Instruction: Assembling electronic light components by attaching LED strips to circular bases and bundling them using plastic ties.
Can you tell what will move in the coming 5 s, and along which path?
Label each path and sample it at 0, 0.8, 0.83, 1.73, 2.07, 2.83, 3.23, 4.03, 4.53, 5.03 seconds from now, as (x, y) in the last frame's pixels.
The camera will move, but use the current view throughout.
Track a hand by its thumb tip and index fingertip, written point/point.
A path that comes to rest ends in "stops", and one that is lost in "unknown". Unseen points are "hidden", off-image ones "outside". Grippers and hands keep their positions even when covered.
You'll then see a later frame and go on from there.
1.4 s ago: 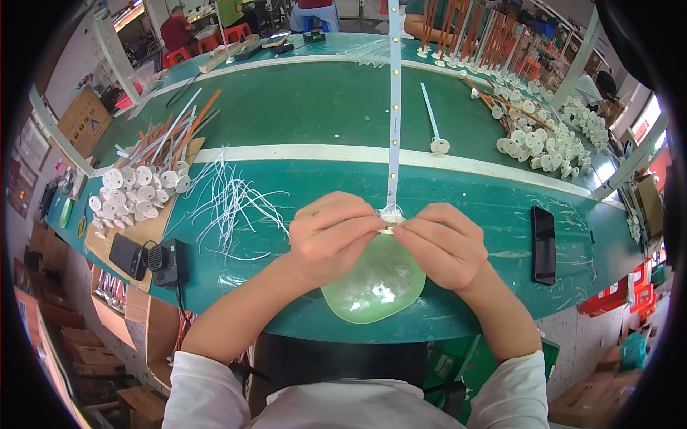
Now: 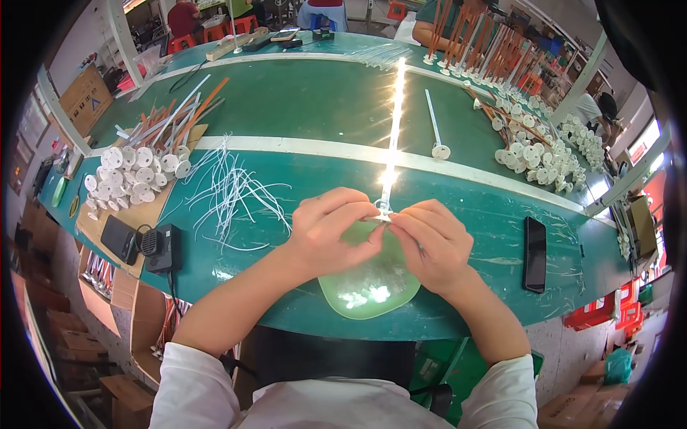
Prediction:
white LED strip with round base: (394, 145) (405, 166) (408, 170) (340, 163) (334, 164) (333, 161) (333, 180) (305, 196) (303, 188) (300, 190)
left hand: (378, 223)/(378, 210) (379, 218)/(393, 186) (383, 219)/(399, 181) (379, 207)/(383, 193) (389, 220)/(385, 198) (379, 217)/(380, 194) (392, 229)/(398, 167) (384, 236)/(400, 196) (381, 226)/(398, 193) (384, 212)/(395, 185)
right hand: (398, 223)/(401, 215) (406, 218)/(408, 210) (410, 214)/(412, 205) (397, 254)/(391, 248) (401, 224)/(398, 214) (405, 221)/(406, 215) (412, 226)/(413, 223) (404, 236)/(408, 226) (396, 233)/(399, 226) (402, 222)/(404, 219)

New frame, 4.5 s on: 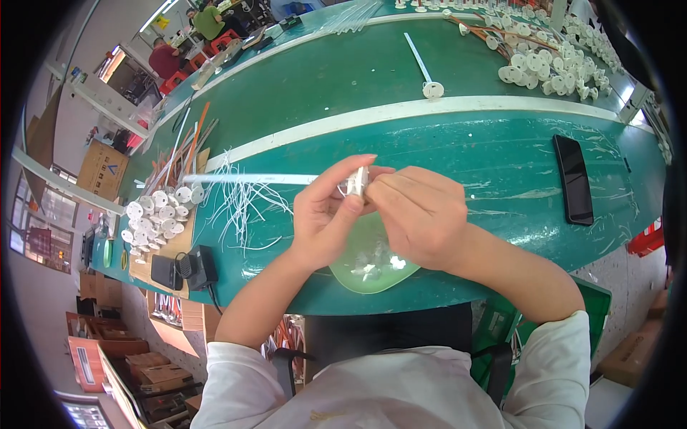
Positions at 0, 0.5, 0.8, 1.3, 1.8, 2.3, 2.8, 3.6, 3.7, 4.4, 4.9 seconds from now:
white LED strip with round base: (281, 179) (283, 181) (278, 171) (136, 196) hidden hidden hidden hidden hidden hidden hidden
white LED strip with round base: (421, 64) (421, 64) (421, 64) (421, 64) (421, 64) (421, 64) (379, 42) (302, 131) (301, 130) (291, 132) (304, 142)
left hand: (359, 193)/(371, 151) (361, 176)/(373, 143) (373, 182)/(377, 146) (121, 199)/(115, 181) (123, 186)/(116, 185) (333, 145)/(309, 168) (349, 176)/(334, 177) (379, 232)/(387, 178) (377, 232)/(386, 178) (341, 175)/(354, 168) (349, 193)/(361, 177)
right hand: (381, 194)/(376, 187) (386, 181)/(384, 178) (387, 182)/(379, 175) (381, 191)/(374, 184) (404, 163)/(397, 158) (458, 105)/(457, 92) (417, 125)/(413, 120) (387, 216)/(377, 208) (386, 213)/(376, 206) (379, 260)/(365, 237) (379, 231)/(375, 224)

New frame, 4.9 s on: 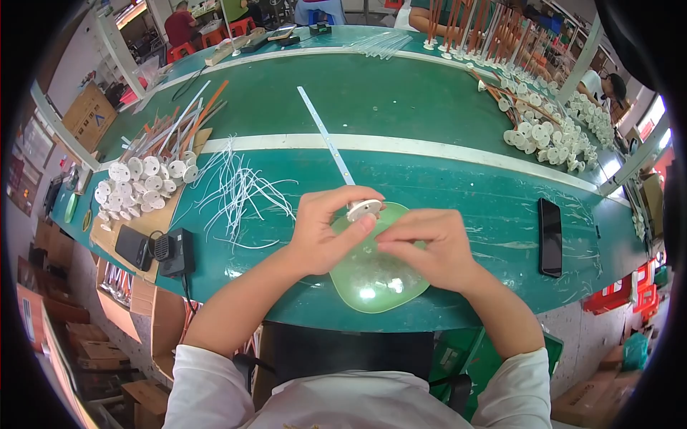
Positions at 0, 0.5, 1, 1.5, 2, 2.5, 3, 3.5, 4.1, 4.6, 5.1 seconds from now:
white LED strip with round base: (334, 152) (335, 143) (318, 150) (320, 153) (350, 179) (343, 203) (300, 194) (294, 151) (405, 133) (330, 81) (151, 135)
left hand: (372, 213)/(381, 201) (379, 227)/(381, 206) (378, 219)/(373, 212) (380, 224)/(381, 210) (376, 225)/(395, 168) (371, 255)/(394, 200) (387, 236)/(400, 200) (394, 230)/(409, 203) (393, 233)/(402, 230) (236, 193)/(217, 128) (118, 222)/(105, 217)
right hand: (387, 254)/(385, 247) (398, 220)/(395, 216) (397, 220)/(393, 214) (405, 227)/(406, 224) (410, 230)/(417, 224) (404, 242)/(408, 235) (401, 234)/(399, 227) (411, 225)/(410, 219) (383, 190)/(379, 193) (309, 91)/(316, 93) (151, 154)/(176, 150)

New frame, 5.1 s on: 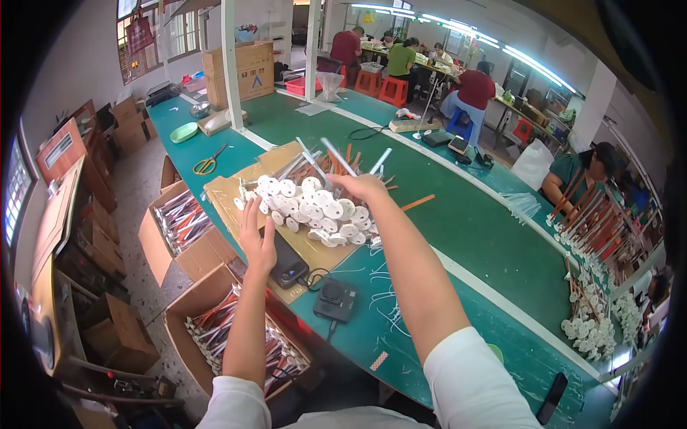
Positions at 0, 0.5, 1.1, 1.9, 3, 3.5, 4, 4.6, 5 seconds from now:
white LED strip with round base: (341, 163) (315, 171) hidden hidden hidden hidden hidden hidden hidden
bundle of orange and white LED strips with round bases: (352, 204) (343, 205) (356, 202) (379, 195) (464, 204) (487, 219) (494, 240) (492, 247) (499, 257)
left hand: (277, 218)/(261, 199) (276, 224)/(265, 209) (269, 219)/(267, 215) (271, 220)/(268, 221) (398, 196)/(385, 203) (424, 199)/(422, 206) (475, 216)/(472, 229) (493, 251)/(481, 243) (484, 247)/(467, 232)
right hand: (335, 182)/(353, 194) (342, 190)/(347, 193) (339, 191)/(347, 194) (373, 188)/(375, 190) (455, 197)/(453, 187) (481, 213)/(480, 201) (489, 229)/(493, 236) (489, 238)/(494, 236) (543, 229)/(541, 228)

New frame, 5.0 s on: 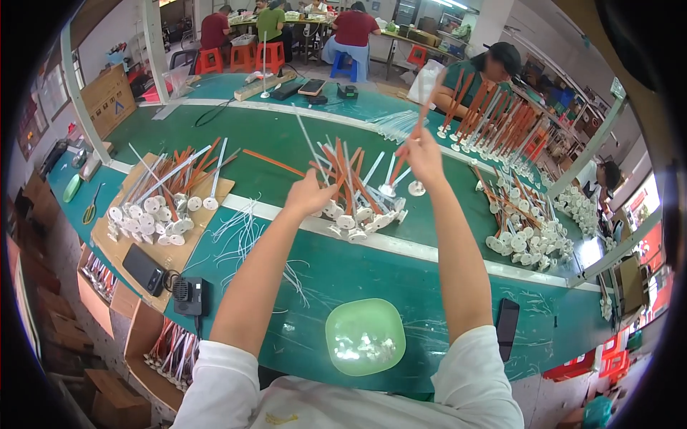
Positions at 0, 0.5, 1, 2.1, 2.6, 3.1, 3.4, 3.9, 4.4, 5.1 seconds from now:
bundle of orange and white LED strips with round bases: (354, 191) (354, 191) (354, 191) (431, 206) (427, 211) (438, 212) (461, 214) (445, 212) (439, 208) (433, 209)
left hand: (337, 186)/(318, 176) (341, 202)/(326, 180) (345, 221)/(321, 190) (334, 194)/(322, 195) (396, 203)/(390, 204) (372, 228)/(373, 219) (368, 230)/(371, 222) (359, 221)/(356, 211) (372, 198)/(349, 190) (367, 165)/(366, 161)
right hand: (406, 142)/(405, 142) (383, 184)/(391, 184) (423, 209)/(430, 213) (428, 194)/(426, 208) (415, 209)/(411, 200) (439, 197)/(430, 213) (468, 194)/(461, 219) (433, 200)/(438, 217) (423, 206)/(429, 219) (420, 207)/(422, 219)

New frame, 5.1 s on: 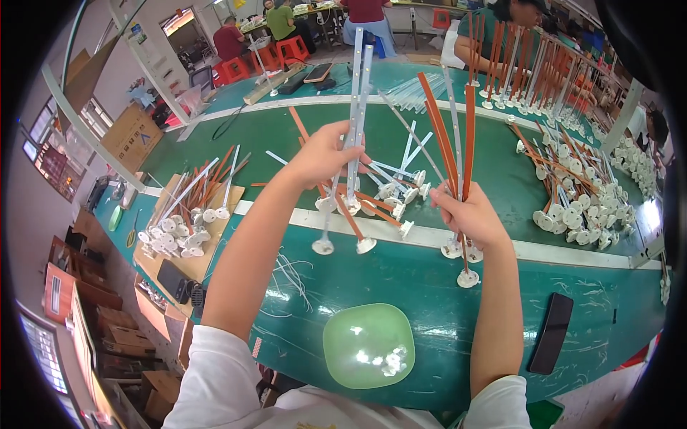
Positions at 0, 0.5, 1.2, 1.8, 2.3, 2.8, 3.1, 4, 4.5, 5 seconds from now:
bundle of orange and white LED strips with round bases: (459, 188) (414, 197) (425, 195) (445, 195) (479, 178) (473, 173) (438, 193) (491, 216) (492, 211) (431, 244)
left hand: (365, 147)/(365, 143) (391, 159)/(392, 155) (357, 172)/(358, 191) (371, 212)/(373, 215) (380, 207)/(373, 207) (343, 219)/(340, 211) (391, 269)/(398, 256) (559, 159)/(549, 143) (591, 98)/(562, 123) (425, 301)/(444, 251)
right hand: (435, 189)/(441, 203) (387, 213)/(399, 193) (402, 198)/(413, 209) (417, 186)/(425, 199) (453, 167)/(460, 186) (441, 166)/(447, 192) (407, 190)/(417, 190) (452, 116)/(488, 101) (463, 193)/(502, 146) (388, 219)/(397, 204)

